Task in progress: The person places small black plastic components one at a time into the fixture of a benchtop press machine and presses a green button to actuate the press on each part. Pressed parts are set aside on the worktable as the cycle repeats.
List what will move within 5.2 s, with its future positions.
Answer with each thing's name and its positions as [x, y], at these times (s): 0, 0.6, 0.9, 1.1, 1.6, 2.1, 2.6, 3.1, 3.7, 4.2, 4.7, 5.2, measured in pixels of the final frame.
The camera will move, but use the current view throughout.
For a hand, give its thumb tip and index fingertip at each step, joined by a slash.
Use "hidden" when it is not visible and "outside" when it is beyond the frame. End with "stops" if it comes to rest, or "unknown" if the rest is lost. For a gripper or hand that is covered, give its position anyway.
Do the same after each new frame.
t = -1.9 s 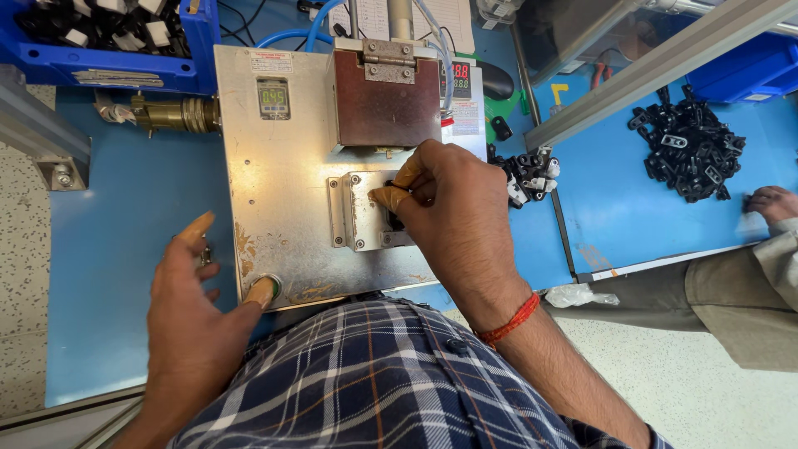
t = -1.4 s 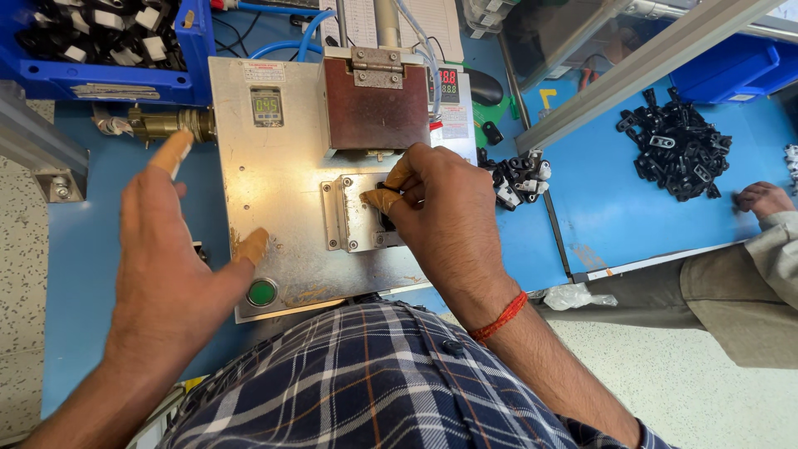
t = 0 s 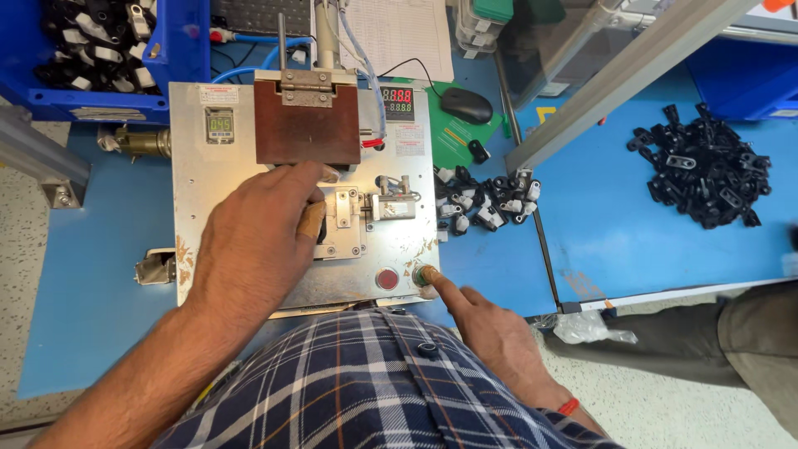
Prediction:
small black plastic component: [322, 227] [322, 227] [322, 227] [322, 227] [322, 227] [322, 227] [322, 227] [317, 219] [234, 227] [154, 235] hidden hidden
small black plastic component: hidden hidden hidden [468, 219] [478, 233] [483, 257] [409, 334] [357, 274] [294, 243] [228, 228] [249, 230] [249, 230]
left hand: [312, 211]/[314, 187] [320, 206]/[302, 163] [324, 208]/[306, 160] [321, 212]/[302, 157] [326, 206]/[310, 152] [298, 228]/[294, 188] [284, 234]/[277, 188] [297, 223]/[290, 178] [199, 37]/[202, 53] [91, 217]/[70, 156] unknown
right hand: [435, 322]/[433, 266] [464, 253]/[472, 225] [457, 245]/[458, 211] [456, 237]/[459, 214] [487, 236]/[479, 228] [483, 242]/[477, 234] [407, 330]/[424, 278] [367, 282]/[387, 257] [331, 238]/[342, 218] [259, 212]/[278, 195] [353, 312]/[397, 279] [373, 352]/[419, 287]

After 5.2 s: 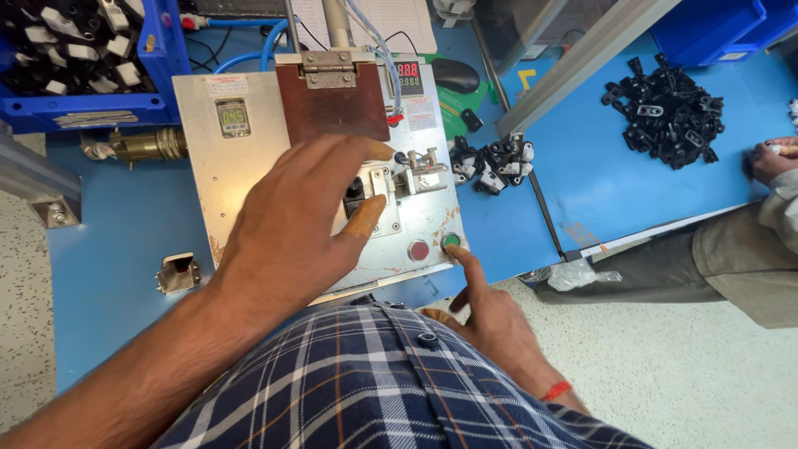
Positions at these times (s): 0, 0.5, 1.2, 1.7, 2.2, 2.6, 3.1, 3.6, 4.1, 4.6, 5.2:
small black plastic component: [354, 196] [354, 196] [354, 196] [354, 196] [354, 196] [354, 196] [354, 196] [354, 196] [354, 196] [354, 196] [405, 203]
small black plastic component: hidden hidden hidden [467, 204] [519, 226] [501, 241] [476, 293] [469, 294] [477, 299] [463, 274] [452, 252]
left hand: [374, 204]/[378, 155] [366, 206]/[366, 181] [347, 192]/[335, 140] [340, 204]/[334, 156] [335, 208]/[334, 150] [336, 194]/[316, 135] [350, 183]/[341, 129] [366, 207]/[358, 159] [375, 222]/[369, 161] [374, 203]/[369, 146] [407, 151]/[419, 109]
right hand: [427, 312]/[457, 248] [438, 311]/[458, 245] [464, 214]/[464, 214] [446, 211]/[454, 203] [533, 217]/[516, 215] [495, 245]/[491, 228] [447, 295]/[456, 234] [449, 299]/[457, 236] [448, 309]/[462, 240] [471, 273]/[455, 257] [471, 245]/[463, 230]

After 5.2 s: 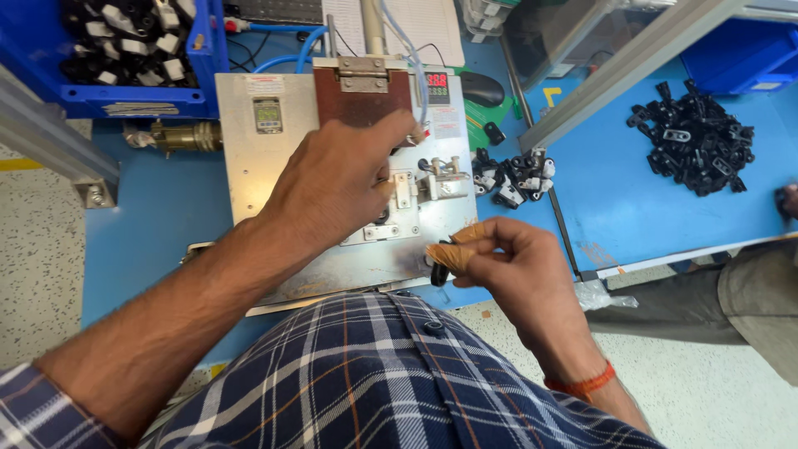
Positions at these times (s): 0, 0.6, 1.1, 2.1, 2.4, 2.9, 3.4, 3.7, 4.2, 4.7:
small black plastic component: [382, 210] [236, 197] hidden hidden hidden hidden hidden hidden hidden hidden
small black plastic component: [439, 263] [411, 204] [390, 203] stops
small black plastic component: [493, 132] [493, 132] [493, 132] [493, 132] [493, 132] [493, 132] [507, 133] [534, 144] [536, 225] [499, 301]
left hand: [399, 158]/[412, 118] [253, 208]/[238, 161] [188, 19]/outside [376, 197]/[377, 171] [369, 195]/[367, 174] [374, 188]/[367, 147] [372, 190]/[360, 148] [370, 191]/[366, 147] [380, 201]/[366, 166] [372, 216]/[361, 178]
right hand: [461, 258]/[455, 241] [396, 193]/[414, 179] [457, 270]/[481, 245] [469, 316]/[476, 251] [490, 299]/[466, 246] [482, 144]/[507, 119] [476, 154]/[481, 132] [509, 171]/[513, 145] [522, 226]/[499, 219] [461, 301]/[469, 246]

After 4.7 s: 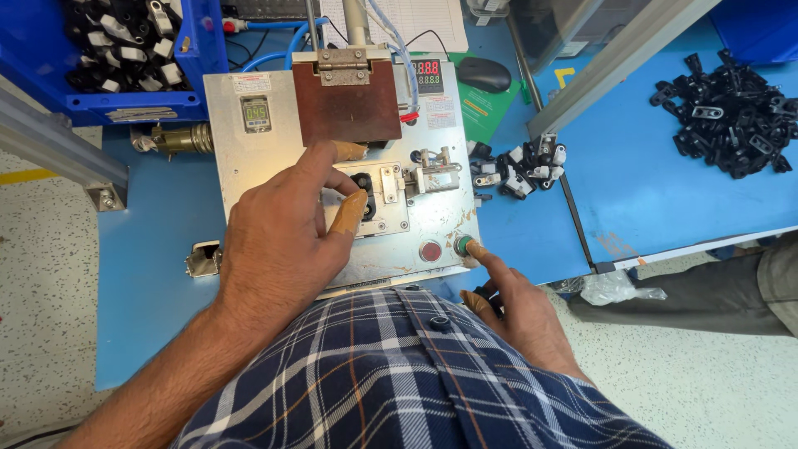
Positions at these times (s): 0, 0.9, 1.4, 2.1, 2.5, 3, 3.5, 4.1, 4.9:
small black plastic component: [363, 197] [366, 197] [265, 123] hidden hidden hidden hidden hidden hidden
small black plastic component: [487, 299] [453, 301] [383, 204] [375, 197] stops
left hand: [356, 211]/[342, 172] [376, 192]/[369, 155] [284, 109]/[241, 58] [153, 50]/outside [313, 180]/[295, 136] [367, 197]/[373, 168] [371, 187]/[371, 163] [368, 184]/[350, 144] [371, 183]/[362, 138]
right hand: [461, 297]/[470, 239] [475, 302]/[460, 283] [389, 199]/[403, 182] [418, 217]/[442, 197] [443, 308]/[484, 245] [460, 310]/[477, 237] [477, 305]/[478, 238] [502, 218]/[522, 188] [484, 213]/[496, 198]

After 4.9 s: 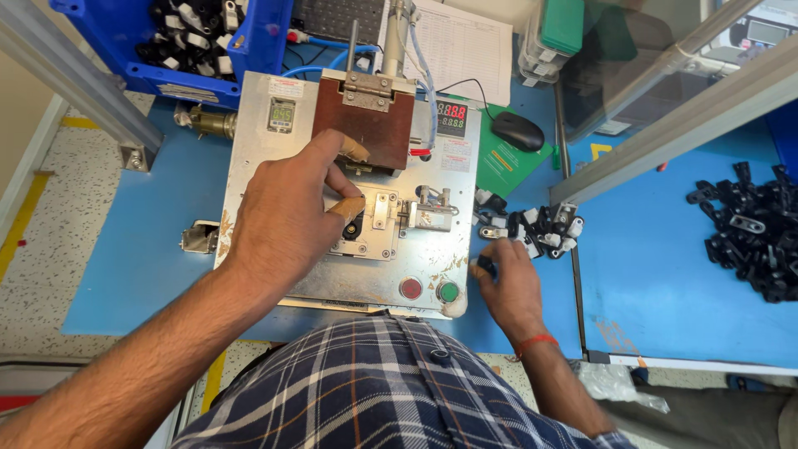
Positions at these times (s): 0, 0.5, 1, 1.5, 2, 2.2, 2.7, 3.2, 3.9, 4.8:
small black plastic component: [353, 224] [353, 224] [353, 224] [342, 223] [235, 191] [189, 177] hidden hidden hidden hidden
small black plastic component: [486, 264] [463, 357] [448, 340] [431, 315] [372, 227] [370, 222] [374, 223] [383, 225] [371, 225] [344, 221]
left hand: [349, 208]/[350, 163] [346, 211]/[356, 179] [350, 226]/[363, 178] [344, 210]/[354, 171] [157, 4]/outside [188, 177]/[167, 132] [175, 45]/outside [239, 289]/[222, 239] [237, 283]/[232, 259] [228, 235]/[223, 171]
right hand: [473, 268]/[490, 256] [438, 362]/[454, 296] [425, 346]/[443, 314] [417, 313]/[436, 297] [340, 213]/[360, 197] [330, 210]/[348, 196] [343, 205]/[377, 189] [370, 361]/[417, 297] [363, 220]/[403, 171] [368, 249]/[425, 237]

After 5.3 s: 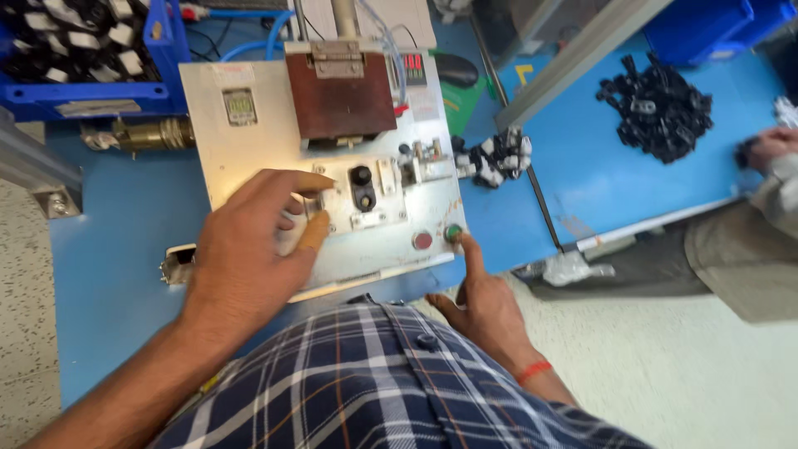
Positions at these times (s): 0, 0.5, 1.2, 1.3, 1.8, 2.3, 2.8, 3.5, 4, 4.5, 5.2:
small black plastic component: [363, 188] [363, 188] [363, 188] [363, 188] [363, 188] [363, 188] [363, 188] [363, 188] [364, 186] [215, 179] hidden
small black plastic component: hidden hidden [473, 165] [473, 165] [458, 168] [489, 179] [477, 267] [475, 291] [439, 267] [372, 188] [368, 189]
left hand: [328, 225]/[328, 188] [377, 179]/[371, 155] [361, 175]/[333, 131] [359, 177]/[328, 139] [355, 182]/[327, 121] [360, 176]/[335, 133] [373, 191]/[363, 147] [379, 188]/[366, 147] [374, 172]/[383, 134] [212, 178]/[177, 133] [128, 25]/outside
right hand: [436, 297]/[466, 237] [470, 283]/[455, 219] [476, 204]/[481, 174] [469, 188]/[475, 158] [456, 181]/[455, 162] [492, 175]/[499, 168] [470, 265]/[476, 217] [482, 260]/[469, 254] [460, 260]/[452, 244] [357, 178]/[370, 161] [426, 263]/[454, 223]

